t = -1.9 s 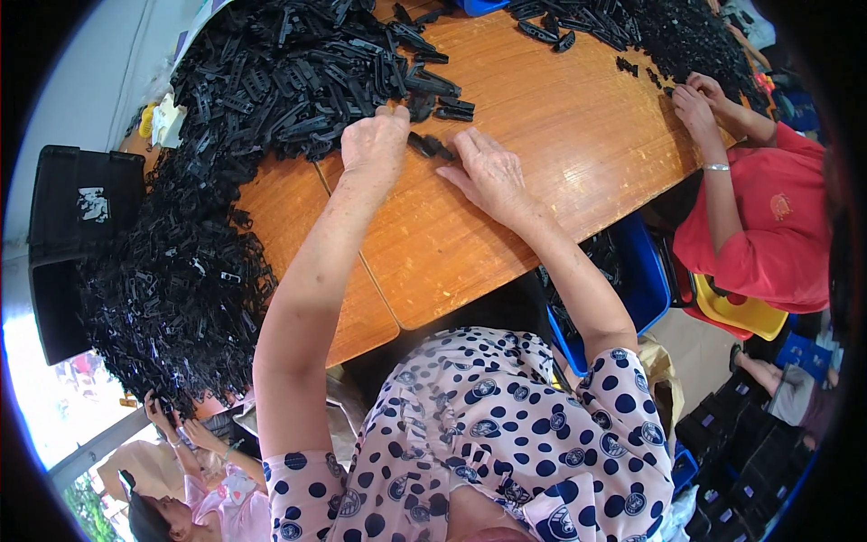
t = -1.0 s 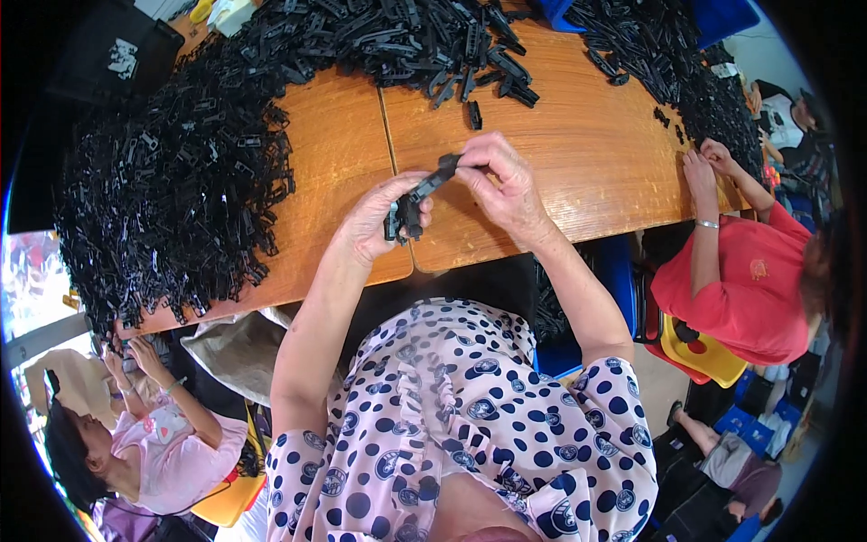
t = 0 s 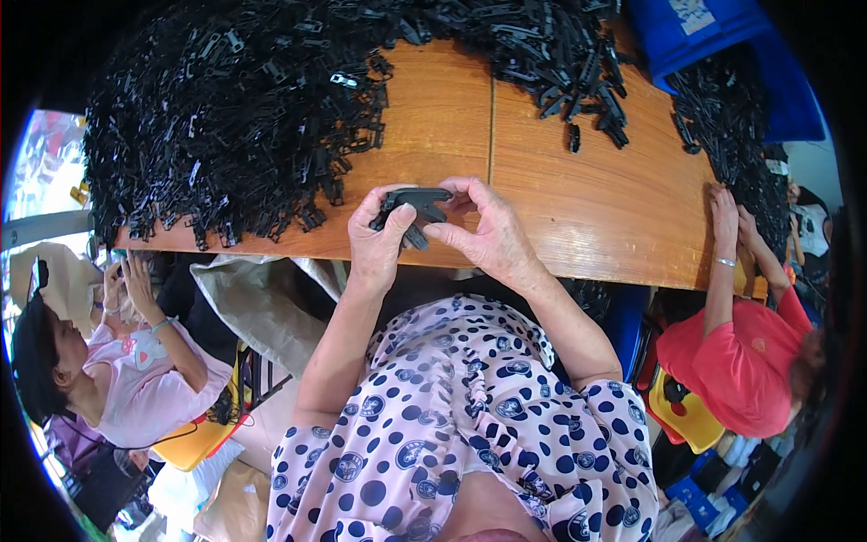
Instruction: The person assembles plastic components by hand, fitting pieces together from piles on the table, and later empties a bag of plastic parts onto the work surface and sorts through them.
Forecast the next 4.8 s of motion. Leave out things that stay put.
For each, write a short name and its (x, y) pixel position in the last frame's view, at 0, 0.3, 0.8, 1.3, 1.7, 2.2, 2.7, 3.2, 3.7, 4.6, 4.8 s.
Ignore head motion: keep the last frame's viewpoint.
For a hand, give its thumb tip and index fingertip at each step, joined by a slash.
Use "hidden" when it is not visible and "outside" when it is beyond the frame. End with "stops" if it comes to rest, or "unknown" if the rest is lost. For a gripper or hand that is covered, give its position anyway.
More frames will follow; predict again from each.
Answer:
bunch of black plastic clips: (409, 214) (375, 236) hidden hidden hidden hidden hidden hidden hidden hidden hidden
black plastic clip piece: (423, 195) (385, 226) hidden hidden hidden hidden hidden hidden hidden hidden hidden
short black plastic clip piece: (572, 137) (572, 137) (572, 137) (572, 137) (549, 163) (536, 162) (505, 157) (472, 171) stops
left hand: (410, 203)/(411, 192) (365, 226)/(368, 212) (259, 260)/(244, 252) (539, 161)/(556, 150) (535, 162)/(547, 154) (527, 162)/(534, 157) (497, 163)/(505, 153) (478, 175)/(491, 165) (468, 179)/(481, 166) (475, 175)/(484, 163) (470, 171)/(478, 160)
right hand: (433, 226)/(444, 193) (393, 247)/(401, 223) (635, 132)/(641, 122) (570, 119)/(579, 101) (610, 51)/(626, 40) (588, 46)/(588, 41) (615, 50)/(619, 42) (591, 16)/(604, 12) outside outside (555, 2)/outside

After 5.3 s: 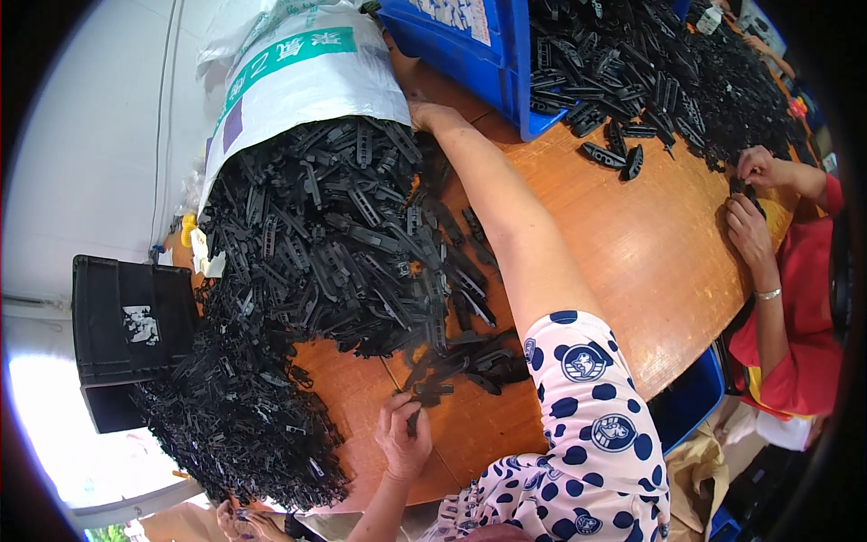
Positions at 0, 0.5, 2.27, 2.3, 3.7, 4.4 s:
long black plastic clip piece: hidden hidden (390, 434) (389, 435) (433, 470) (426, 455)
left hand: (419, 409)/(416, 405) (420, 409)/(416, 404) (400, 438)/(389, 427) (399, 439)/(389, 429) (432, 489)/(424, 452) (448, 462)/(426, 451)
right hand: (381, 137)/(374, 102) (389, 142)/(378, 114) (477, 380)/(467, 364) (489, 400)/(484, 387) (474, 423)/(457, 416) (450, 468)/(437, 468)

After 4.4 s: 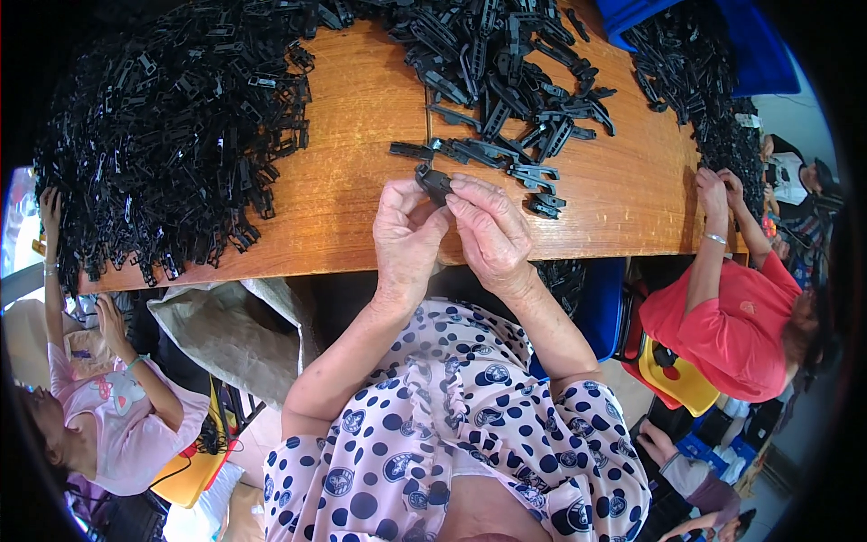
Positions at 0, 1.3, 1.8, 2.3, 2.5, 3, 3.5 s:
short black plastic clip piece: (409, 150) (409, 150) (409, 150) (408, 146) (406, 151) (385, 189) (390, 198)
long black plastic clip piece: (433, 186) (412, 214) (419, 237) (360, 252) (346, 242) (364, 249) (390, 264)
black plastic clip piece: (455, 153) (455, 153) (456, 162) (391, 215) (374, 199) (395, 196) (413, 218)
left hand: (450, 209)/(433, 182) (393, 192)/(401, 191) (428, 189)/(444, 197) (372, 208)/(376, 209) (354, 193)/(363, 184) (370, 195)/(370, 168) (392, 204)/(391, 184)
right hand: (454, 214)/(453, 197) (441, 250)/(454, 217) (499, 164)/(497, 153) (412, 179)/(408, 146) (412, 158)/(398, 128) (401, 208)/(402, 190) (413, 232)/(420, 206)

